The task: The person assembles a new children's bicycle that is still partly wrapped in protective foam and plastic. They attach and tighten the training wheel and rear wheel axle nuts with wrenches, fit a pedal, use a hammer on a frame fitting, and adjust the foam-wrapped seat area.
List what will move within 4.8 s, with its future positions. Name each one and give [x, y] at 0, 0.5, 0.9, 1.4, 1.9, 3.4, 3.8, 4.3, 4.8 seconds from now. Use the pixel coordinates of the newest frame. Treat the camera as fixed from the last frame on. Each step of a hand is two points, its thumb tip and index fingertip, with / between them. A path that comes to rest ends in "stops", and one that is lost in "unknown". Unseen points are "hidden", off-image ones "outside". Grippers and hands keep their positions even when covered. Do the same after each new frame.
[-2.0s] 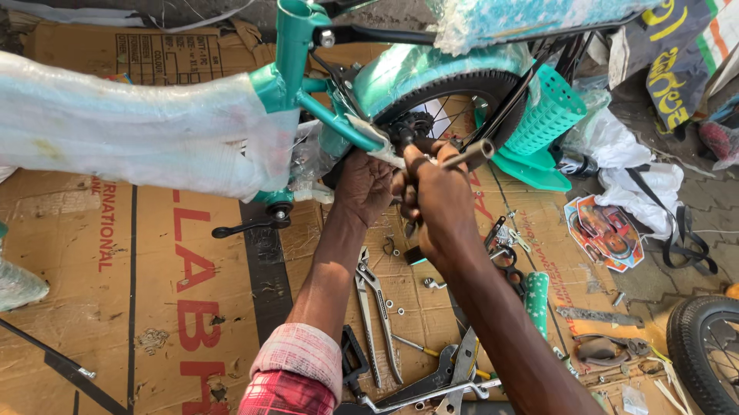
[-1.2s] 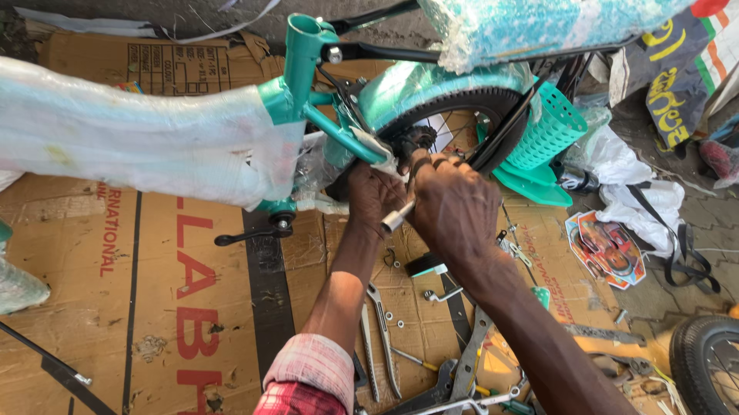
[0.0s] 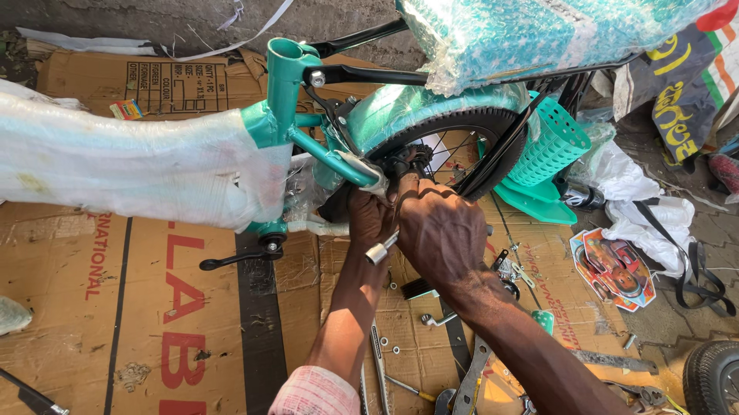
Y-shaped socket wrench: [402, 231] [406, 223] [417, 211] [430, 205] [436, 195] [402, 330] stops
teal plastic-wrapped mudguard: [406, 106] [406, 106] [406, 106] [406, 106] [406, 106] [369, 122] stops
left hand: [372, 168]/[373, 172] [376, 168]/[388, 168] [375, 164]/[390, 157] [373, 164]/[384, 157] [367, 166]/[383, 159] [348, 176]/[344, 148] [355, 176]/[345, 151] [352, 170]/[345, 144] [348, 171]/[338, 150]
right hand: [405, 200]/[422, 214] [404, 188]/[420, 203] [407, 177]/[415, 206] [408, 179]/[413, 210] [407, 178]/[400, 189] [373, 145]/[370, 114] [375, 149]/[365, 102] [375, 146]/[364, 114] [368, 144]/[353, 101]

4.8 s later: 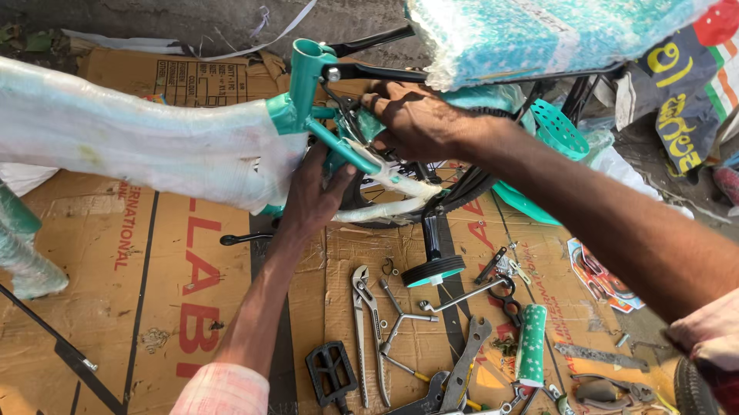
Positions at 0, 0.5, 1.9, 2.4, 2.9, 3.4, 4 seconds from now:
Y-shaped socket wrench: [402, 316] [402, 316] [402, 316] [461, 243] [423, 215] [412, 215] [403, 209]
teal plastic-wrapped mudguard: [375, 122] [417, 101] stops
left hand: [356, 166]/[348, 147] [413, 163]/[401, 173] [392, 172]/[407, 167] [358, 164]/[375, 170] [371, 160]/[391, 160] [371, 163]/[381, 169] [380, 165]/[394, 151]
right hand: [376, 142]/[364, 102] [477, 200]/[475, 186] [413, 325]/[392, 316] [455, 248]/[457, 226] [428, 209]/[425, 179] [423, 201]/[424, 172] [400, 180]/[416, 195]

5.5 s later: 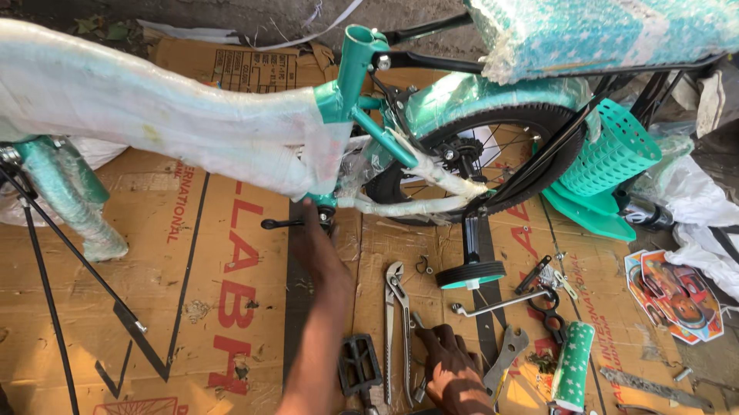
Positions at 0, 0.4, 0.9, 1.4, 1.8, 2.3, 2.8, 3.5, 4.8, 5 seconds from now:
Y-shaped socket wrench: [421, 331] [423, 332] [424, 336] [426, 339] [425, 337] [430, 344] [436, 354] stops
black crank arm: [289, 224] [289, 224] [289, 224] [293, 219] [298, 213] [293, 212] [298, 220] [303, 222] [312, 211] [304, 214]
left hand: [307, 207]/[311, 206] [313, 194]/[314, 200] [318, 214]/[315, 218] [316, 223]/[313, 218] [311, 204]/[309, 207] [309, 212]/[307, 208] [322, 218]/[315, 214] [196, 226]/[160, 227] [302, 205]/[269, 200] [302, 204]/[288, 210]
right hand: [436, 365]/[421, 332] [425, 361]/[414, 328] [416, 371]/[415, 337] [416, 366]/[418, 337] [416, 365]/[419, 335] [409, 343]/[405, 311] [331, 217]/[330, 217] [290, 346]/[293, 350] outside [512, 400]/[512, 397]

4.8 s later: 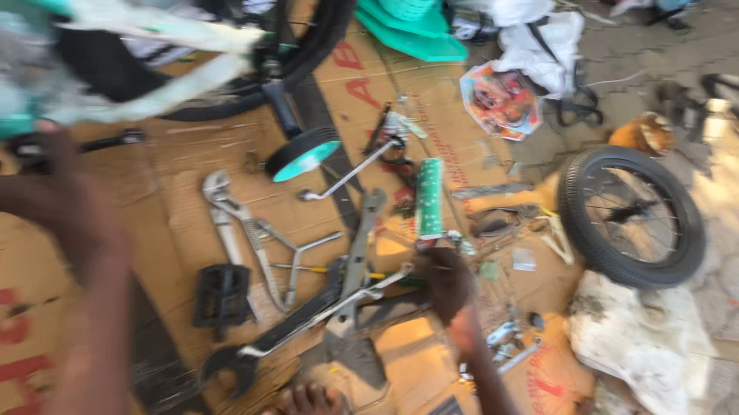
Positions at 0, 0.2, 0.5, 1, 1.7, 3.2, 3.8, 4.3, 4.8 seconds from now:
green star-patterned foam pad: [430, 199] [430, 199] [430, 199] [452, 178] [446, 186] stops
black crank arm: [92, 145] [86, 153] [102, 177] [90, 183] [80, 180] [86, 156] [76, 154] [68, 152] [50, 152]
left hand: [61, 142]/outside [65, 140]/[53, 156] [86, 153]/[52, 164] [64, 146]/[29, 159] outside/[53, 150] [109, 132]/[75, 158] [85, 111]/[61, 152] [48, 111]/[57, 148] [89, 136]/[24, 160]
right hand: [427, 264]/[426, 254] [395, 251]/[395, 248] [426, 215]/[428, 214] [440, 202]/[462, 172] [378, 281]/[375, 275] [353, 294]/[353, 279] [355, 294]/[353, 285] [431, 237]/[428, 234] [411, 277]/[418, 266]

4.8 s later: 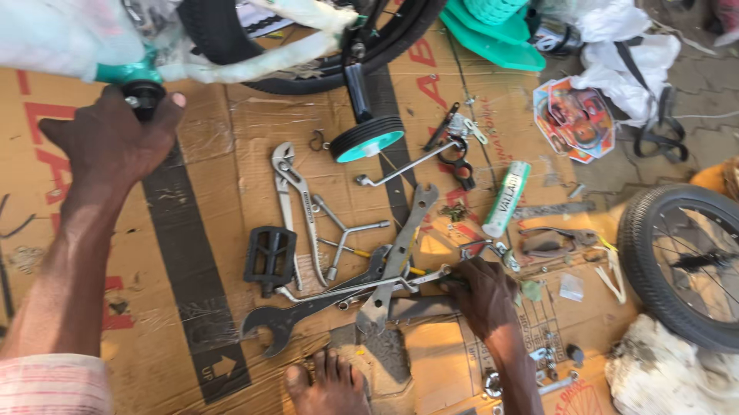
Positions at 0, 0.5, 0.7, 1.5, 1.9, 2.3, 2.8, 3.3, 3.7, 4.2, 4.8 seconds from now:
hammer: [436, 307] [436, 307] [436, 307] [414, 259] [403, 235] [320, 214] [332, 217] stops
flat grey multi-spanner: [398, 256] [398, 256] [398, 256] [453, 280] [422, 219] [386, 278] [475, 243] [490, 248] [492, 258] [487, 241] [487, 241]
long silver ring spanner: [346, 289] [346, 289] [346, 289] [362, 257] [352, 204] stops
left hand: [177, 97]/[122, 110] [169, 109]/[132, 116] [162, 118]/[126, 128] [115, 63]/[134, 96] [185, 48]/[171, 54] [184, 57]/[139, 63] [164, 63]/[123, 38] [256, 221]/[246, 214] [342, 364]/[337, 368] [346, 352]/[343, 360] [127, 83]/[85, 83]
right hand: [445, 283]/[454, 273] [443, 283]/[449, 266] [443, 281]/[448, 264] [440, 302]/[446, 279] [467, 220]/[447, 213] [373, 261]/[354, 242] [460, 241]/[468, 222] [494, 253]/[499, 248] [490, 258]/[499, 254] [424, 294]/[427, 285] [437, 271]/[448, 258]

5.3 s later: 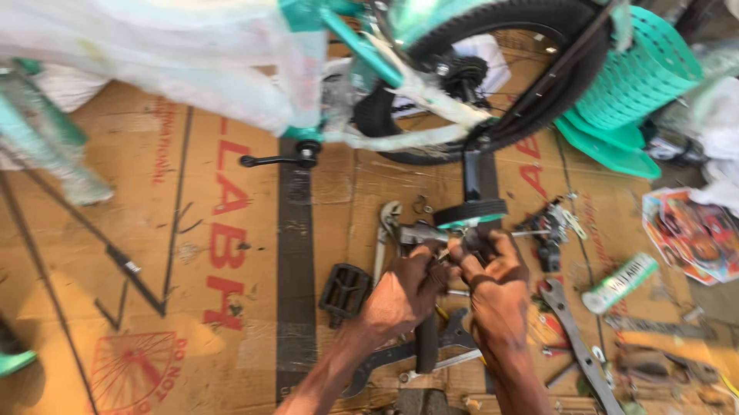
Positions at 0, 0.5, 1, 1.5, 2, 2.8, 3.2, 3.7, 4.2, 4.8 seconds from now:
hammer: [425, 282] [425, 282] [438, 270] [404, 184] [393, 177] [381, 178] [382, 180] [361, 178] [388, 183] [384, 194]
black pedal: [345, 292] [312, 348] [302, 334] stops
thin metal punch: [443, 254] [330, 169] [337, 164] [340, 163] [336, 167] [337, 174] [338, 172] [337, 172] [337, 171] [361, 199]
left hand: [421, 265]/[428, 253] [325, 183]/[344, 190] [331, 171]/[344, 178] [335, 176]/[340, 182] [331, 175]/[337, 186] [335, 183]/[347, 194] [330, 181]/[341, 194] [329, 183]/[342, 194] [330, 185]/[336, 192] [355, 202]/[357, 209]
right hand: [465, 252]/[474, 237] [342, 324]/[349, 300] [432, 285]/[447, 262] [409, 209]/[428, 200] [397, 186]/[412, 163] [384, 194]/[394, 186] [374, 195]/[393, 177] [376, 200]/[390, 180] [392, 200]/[403, 188] [396, 213]/[401, 203]

